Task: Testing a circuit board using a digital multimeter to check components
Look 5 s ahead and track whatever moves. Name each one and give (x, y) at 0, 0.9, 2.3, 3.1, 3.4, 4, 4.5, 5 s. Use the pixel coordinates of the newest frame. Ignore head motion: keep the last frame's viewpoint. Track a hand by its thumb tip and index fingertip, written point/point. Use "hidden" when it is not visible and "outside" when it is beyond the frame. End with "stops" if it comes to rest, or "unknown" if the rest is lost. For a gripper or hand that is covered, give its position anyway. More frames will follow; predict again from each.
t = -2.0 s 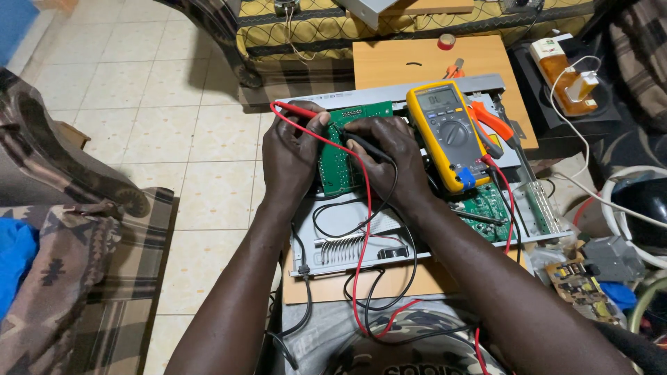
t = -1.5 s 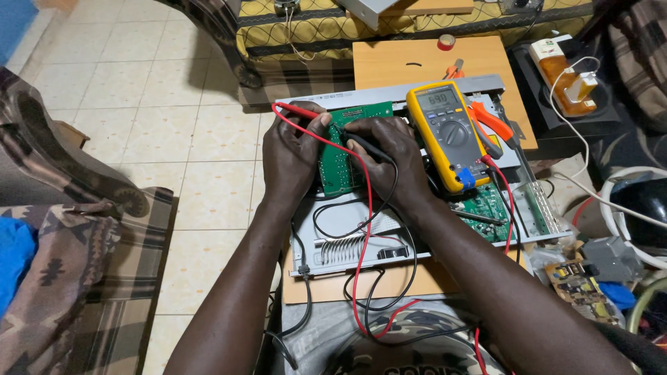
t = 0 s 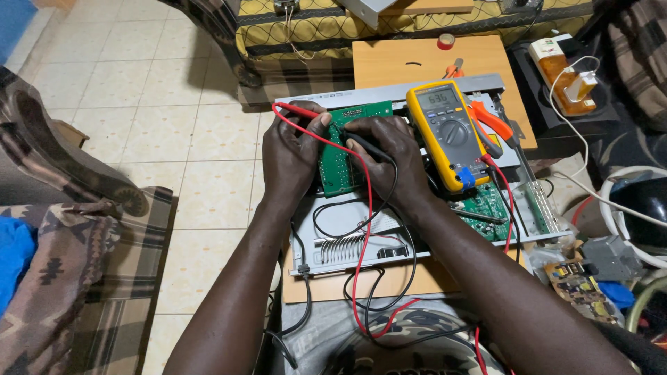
red multimeter probe: (303, 111) (303, 111) (304, 112) (299, 110) (295, 111) (273, 111) (269, 103) (298, 114)
black multimeter probe: (367, 145) (366, 145) (365, 144) (385, 135) (410, 98) (410, 109) (418, 102) (435, 127)
left hand: (328, 116)/(324, 115) (328, 113)/(324, 113) (329, 115)/(325, 114) (325, 112)/(321, 112) (318, 111)/(317, 113) (293, 104)/(310, 116) (283, 113)/(297, 130) (317, 123)/(314, 153)
right hand: (348, 141)/(345, 124) (346, 143)/(345, 124) (348, 142)/(345, 124) (369, 129)/(371, 113) (391, 100)/(387, 82) (381, 111)/(380, 106) (395, 101)/(384, 105) (406, 147)/(394, 149)

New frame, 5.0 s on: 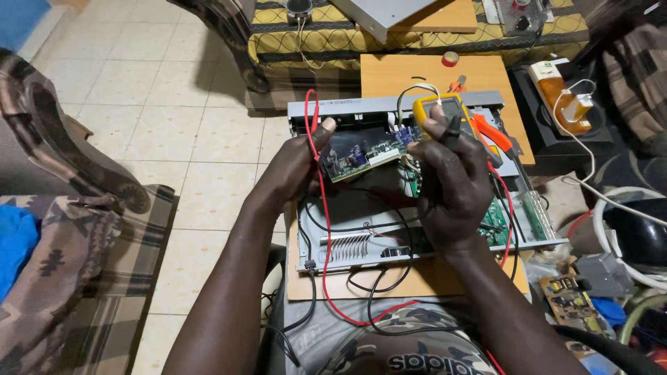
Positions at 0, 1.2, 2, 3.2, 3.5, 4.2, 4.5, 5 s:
green circuit board: (365, 158) (357, 145) (361, 148) (358, 148) (359, 148) (360, 149) (359, 150) (353, 137)
red multimeter probe: (315, 117) (273, 115) (280, 122) (276, 127) stops
black multimeter probe: (450, 131) (451, 167) (468, 169) (465, 170) (465, 170) (467, 168) (469, 170) (427, 110)
left hand: (334, 125)/(327, 154) (316, 112)/(302, 138) (323, 111)/(305, 138) (316, 115)/(303, 136) (316, 113)/(303, 137) (318, 113)/(306, 137) (319, 111)/(303, 137) (314, 107)/(294, 138)
right hand: (422, 149)/(410, 150) (419, 150)/(437, 131) (452, 147)/(457, 137) (454, 148)/(454, 142) (451, 149)/(450, 142) (452, 148)/(451, 143) (457, 150)/(454, 143) (398, 94)/(399, 86)

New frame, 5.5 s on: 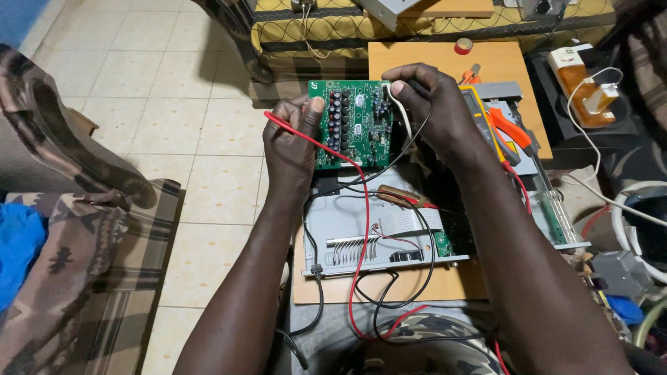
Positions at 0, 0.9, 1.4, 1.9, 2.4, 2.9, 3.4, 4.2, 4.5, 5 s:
green circuit board: (352, 124) (356, 127) (361, 124) (359, 123) (370, 122) stops
red multimeter probe: (279, 122) (267, 133) (316, 91) (319, 93) (321, 91) (320, 92) (322, 92) stops
black multimeter probe: (425, 94) (417, 94) (412, 92) (410, 93) (425, 89) (412, 136) (400, 139) (406, 134) stops
left hand: (319, 102)/(301, 129) (275, 106)/(283, 112) (336, 89)/(332, 90) (336, 91)/(335, 91) (338, 90)/(338, 93) (339, 92)/(340, 95) (341, 91)/(341, 93) (344, 91)/(346, 92) (343, 90)/(345, 94) (337, 93)/(341, 89)
right hand: (391, 86)/(385, 80) (398, 81)/(390, 80) (398, 83)/(387, 78) (401, 89)/(387, 75) (423, 83)/(415, 62) (399, 127)/(402, 117) (388, 133)/(389, 127) (395, 124)/(397, 121) stops

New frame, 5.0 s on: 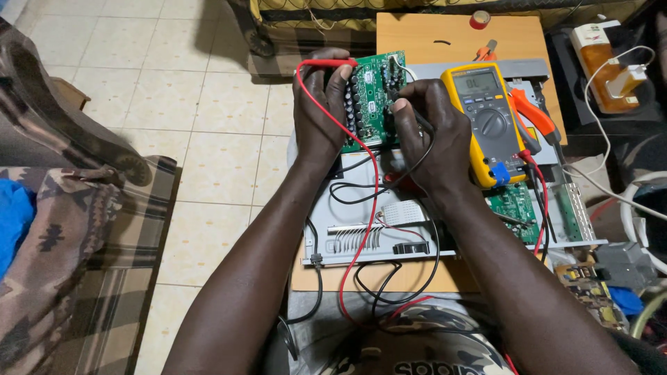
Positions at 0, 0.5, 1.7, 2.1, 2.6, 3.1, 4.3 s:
red multimeter probe: (329, 63) (329, 62) (331, 62) (331, 62) (325, 58) (325, 57) (320, 48)

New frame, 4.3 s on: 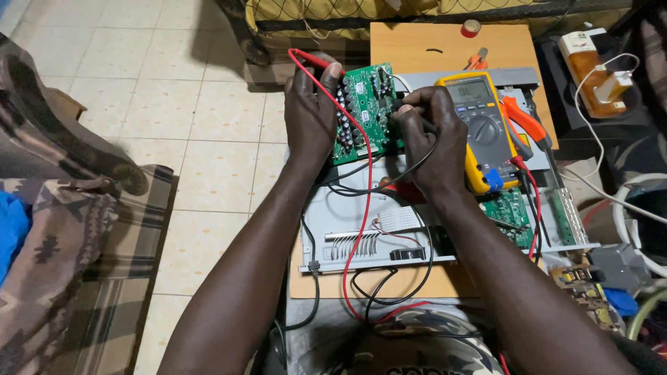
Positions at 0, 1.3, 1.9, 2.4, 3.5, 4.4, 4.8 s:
red multimeter probe: (315, 60) (329, 65) (330, 65) (331, 66) (332, 66) (333, 67) (338, 67)
black multimeter probe: (420, 120) (395, 126) (388, 119) stops
left hand: (335, 66)/(339, 71) (344, 73)/(342, 69) (345, 74)/(344, 71) (346, 74)/(345, 71) (348, 76)/(346, 71) stops
right hand: (408, 109)/(406, 107) (384, 121)/(384, 113) (377, 119)/(372, 97) (374, 117)/(369, 96) (375, 119)/(371, 98) stops

